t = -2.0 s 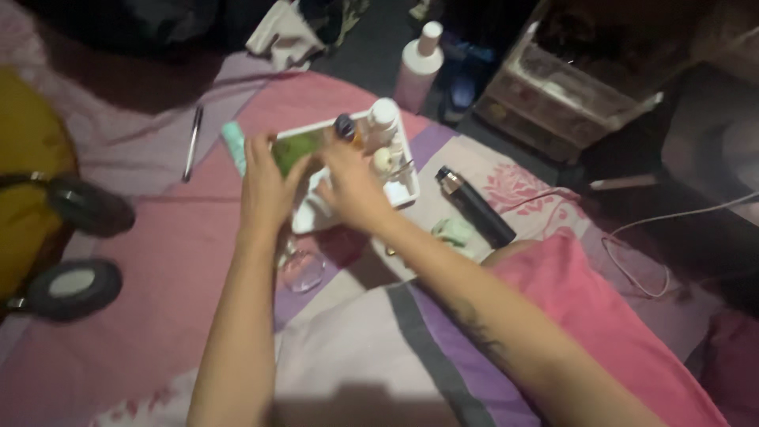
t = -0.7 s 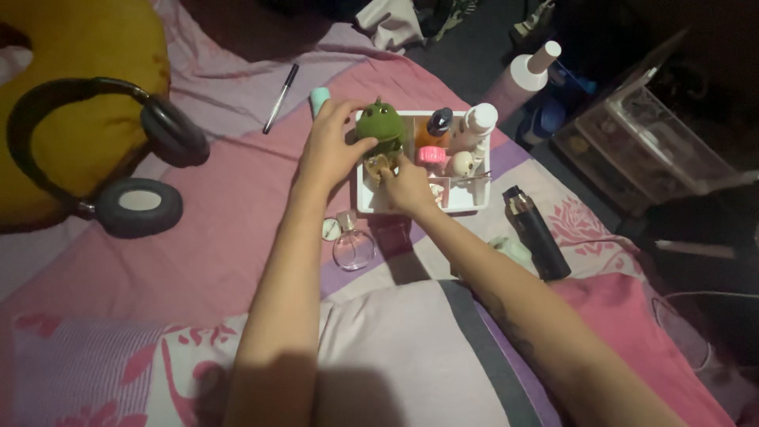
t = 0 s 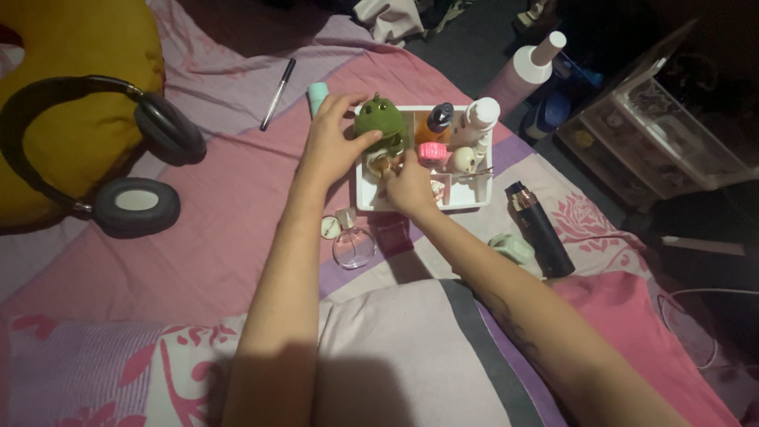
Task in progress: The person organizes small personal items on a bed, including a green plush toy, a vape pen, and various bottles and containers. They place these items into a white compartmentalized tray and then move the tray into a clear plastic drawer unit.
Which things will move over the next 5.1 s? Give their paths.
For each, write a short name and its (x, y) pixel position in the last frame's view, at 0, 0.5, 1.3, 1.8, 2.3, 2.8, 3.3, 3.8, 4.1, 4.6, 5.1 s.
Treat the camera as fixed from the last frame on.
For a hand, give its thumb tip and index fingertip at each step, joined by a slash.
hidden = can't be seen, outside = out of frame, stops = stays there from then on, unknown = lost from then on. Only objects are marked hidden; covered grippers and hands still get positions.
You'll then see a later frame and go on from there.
round clear perfume bottle: (352, 244) (352, 244) (352, 244) (352, 244) (352, 244) (352, 244) (352, 244) (345, 251) (358, 259) (367, 186) (351, 174)
left hand: (378, 138)/(367, 97) (376, 141)/(374, 101) (379, 156)/(372, 105) (379, 138)/(369, 116) (375, 146)/(369, 115) (370, 148)/(359, 114) (328, 193)/(320, 168) (342, 246)/(335, 208) (365, 250)/(368, 219) (358, 192)/(368, 166) (348, 185)/(354, 159)
right hand: (388, 172)/(398, 165) (388, 161)/(403, 151) (389, 174)/(405, 162) (383, 168)/(396, 169) (381, 166)/(384, 162) (378, 174)/(381, 162) (384, 201)/(384, 189) (403, 231)/(400, 219) (419, 239)/(412, 225) (421, 238)/(416, 225) (393, 176)/(410, 169)

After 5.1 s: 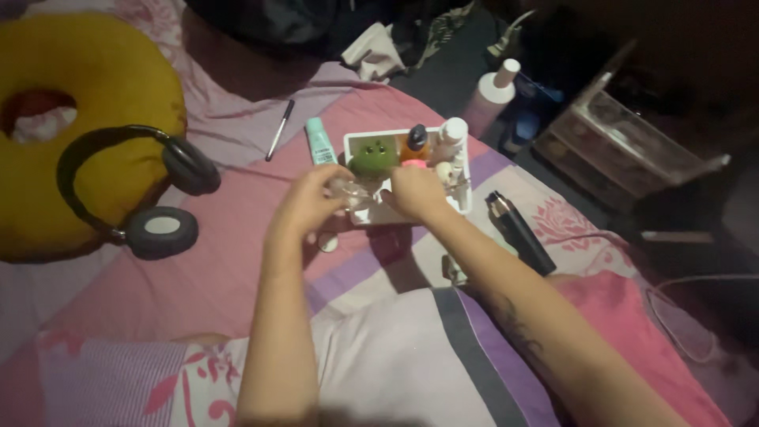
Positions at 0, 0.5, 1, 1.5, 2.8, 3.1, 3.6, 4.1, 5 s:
round clear perfume bottle: (350, 192) (355, 171) (378, 185) stops
small gold-capped perfume bottle: (379, 183) (384, 183) (396, 195) (390, 207) stops
small round cosmetic pot: (327, 242) (327, 242) hidden hidden (366, 213) (371, 211) hidden hidden (376, 212)
small shiny pink packet: (389, 243) (389, 243) (389, 243) (389, 243) (389, 243) (387, 217) (383, 169) (379, 116) hidden
left hand: (348, 204)/(351, 182) (349, 174)/(350, 151) (372, 186)/(376, 166) (356, 198)/(346, 172) (365, 210)/(359, 193) (370, 198)/(360, 181) (379, 193)/(369, 169) (362, 190)/(365, 165) (378, 195)/(361, 155)
right hand: (387, 196)/(400, 188) (382, 199)/(388, 194) (391, 213)/(395, 202) (399, 204)/(395, 196) (401, 237)/(400, 230) (395, 247)/(390, 237) (398, 271)/(387, 267) (393, 118)/(389, 114) (479, 175)/(475, 164)

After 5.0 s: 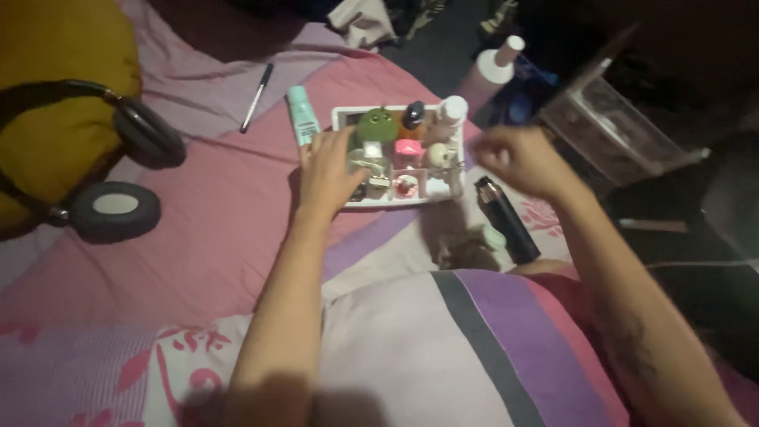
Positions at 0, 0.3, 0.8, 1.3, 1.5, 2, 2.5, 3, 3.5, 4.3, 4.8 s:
black spray bottle with gold collar: (508, 221) (504, 217) (483, 186) (524, 210) (546, 209) (572, 186) (540, 206) (562, 223) stops
light green cloth: (472, 247) (472, 247) (472, 247) (472, 247) (472, 247) (472, 247) (483, 268) (478, 233) (466, 195) (471, 192) (454, 188)
left hand: (367, 173)/(351, 127) (367, 182)/(352, 135) (366, 194)/(360, 166) (453, 219)/(454, 206) (435, 187)/(439, 167) (508, 236)/(498, 217) (466, 283)/(469, 246) (466, 236)/(461, 218) (434, 218)/(437, 203) (427, 202)/(427, 190) (419, 232)/(422, 212)
right hand: (479, 157)/(475, 145) (485, 197)/(497, 177) (459, 167)/(463, 148) (497, 215)/(499, 183) (512, 218)/(513, 157) (513, 190)/(518, 145) (475, 211)/(477, 180) (485, 206)/(500, 183) (461, 204)/(462, 189) (472, 192)/(472, 177) (445, 210)/(445, 184)

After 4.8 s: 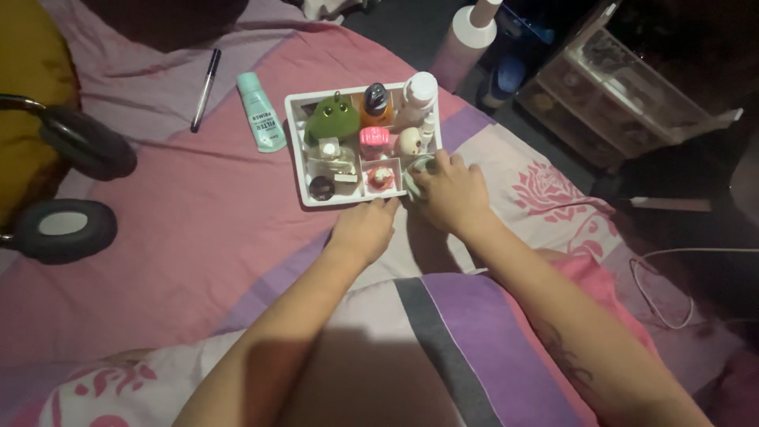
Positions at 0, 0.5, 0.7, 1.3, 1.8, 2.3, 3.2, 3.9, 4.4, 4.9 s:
light green cloth: (420, 177) (420, 176) (421, 175) (451, 179) (456, 183) (430, 176) (432, 183) (442, 244) (476, 203) (441, 224)
left hand: (388, 227)/(391, 205) (381, 224)/(387, 208) (375, 225)/(381, 206) (382, 222)/(385, 206) (415, 236)/(412, 211) (393, 225)/(399, 200) (384, 229)/(392, 188) (382, 229)/(391, 185) (382, 233)/(389, 185) (382, 225)/(389, 181)
right hand: (414, 202)/(414, 172) (417, 186)/(406, 171) (425, 184)/(426, 186) (487, 149)/(496, 152) (429, 211)/(432, 207) (435, 193)/(425, 177) (434, 195)/(431, 187) (427, 200)/(430, 195) (436, 194)/(434, 192) (440, 208)/(433, 181)

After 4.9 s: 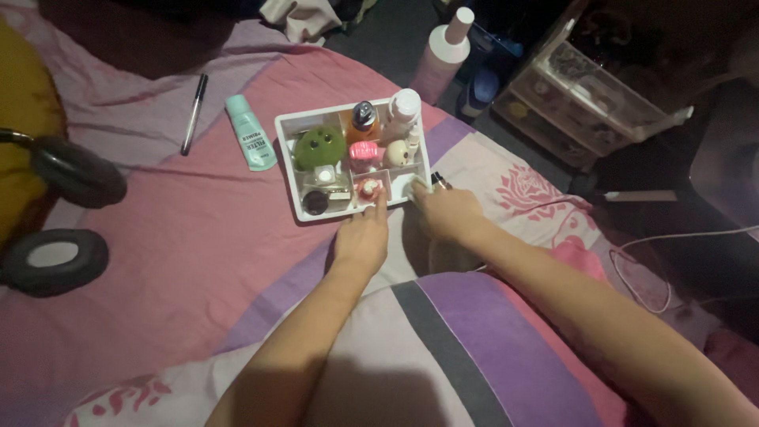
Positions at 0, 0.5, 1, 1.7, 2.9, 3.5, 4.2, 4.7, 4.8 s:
light green cloth: (429, 225) (408, 242) (426, 236) (432, 237) (427, 235) (410, 246) (371, 197) (383, 191) (373, 200)
small red and white figurine: (370, 189) (370, 189) (370, 189) (370, 189) (332, 153) (334, 156) (332, 162) stops
left hand: (374, 232)/(378, 189) (374, 225)/(379, 193) (383, 243)/(386, 191) (375, 244)/(380, 191) (338, 154)/(323, 142) (334, 157)/(322, 148) (336, 166)/(323, 152) stops
right hand: (427, 213)/(419, 187) (399, 209)/(395, 181) (416, 212)/(409, 187) (431, 214)/(424, 204) (402, 214)/(399, 196) (387, 218)/(376, 186) (394, 219)/(387, 206) (393, 210)/(383, 192) (392, 222)/(378, 203)

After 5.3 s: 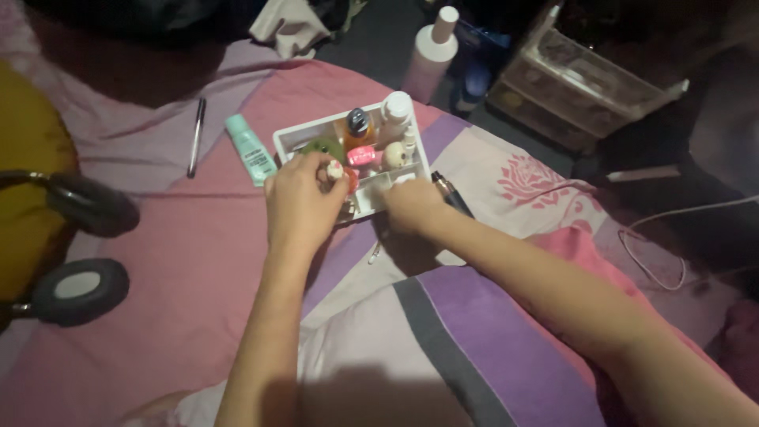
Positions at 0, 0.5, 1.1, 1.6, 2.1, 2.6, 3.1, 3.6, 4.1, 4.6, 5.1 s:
black spray bottle with gold collar: (452, 197) (452, 197) (452, 197) (452, 197) (452, 197) (452, 197) (452, 197) (452, 197) (452, 197) (452, 197) (469, 192)
light green cloth: (381, 193) (469, 237) (460, 235) (437, 231) (477, 237) (431, 151) (445, 187) (436, 181) (427, 189) (504, 233) (505, 243)
small red and white figurine: (340, 174) (359, 181) (379, 187) stops
bright pink cartoon figurine: (362, 157) (362, 157) (362, 157) (362, 157) (369, 149) (331, 156) (337, 166) (341, 169) (355, 175) (353, 171) (346, 171)
white kitty figurine: (396, 154) (396, 154) (396, 154) (396, 154) (396, 154) (405, 162) (416, 172) (402, 228) stops
left hand: (348, 178)/(333, 169) (392, 190)/(384, 178) (379, 195)/(374, 174) (353, 177)/(350, 153) (363, 155)/(362, 140) (341, 173)/(314, 150) (345, 176)/(323, 153) (347, 178)/(323, 154) (360, 177)/(334, 160) (360, 175)/(337, 157) (353, 172)/(328, 154)
right hand: (391, 223)/(378, 199) (438, 211)/(420, 185) (436, 204)/(418, 178) (416, 207)/(414, 186) (446, 203)/(431, 186) (425, 165)/(406, 146) (448, 173)/(430, 148) (410, 141)/(423, 121) (401, 144)/(421, 127) (474, 210)/(479, 197) (456, 189)/(454, 140)

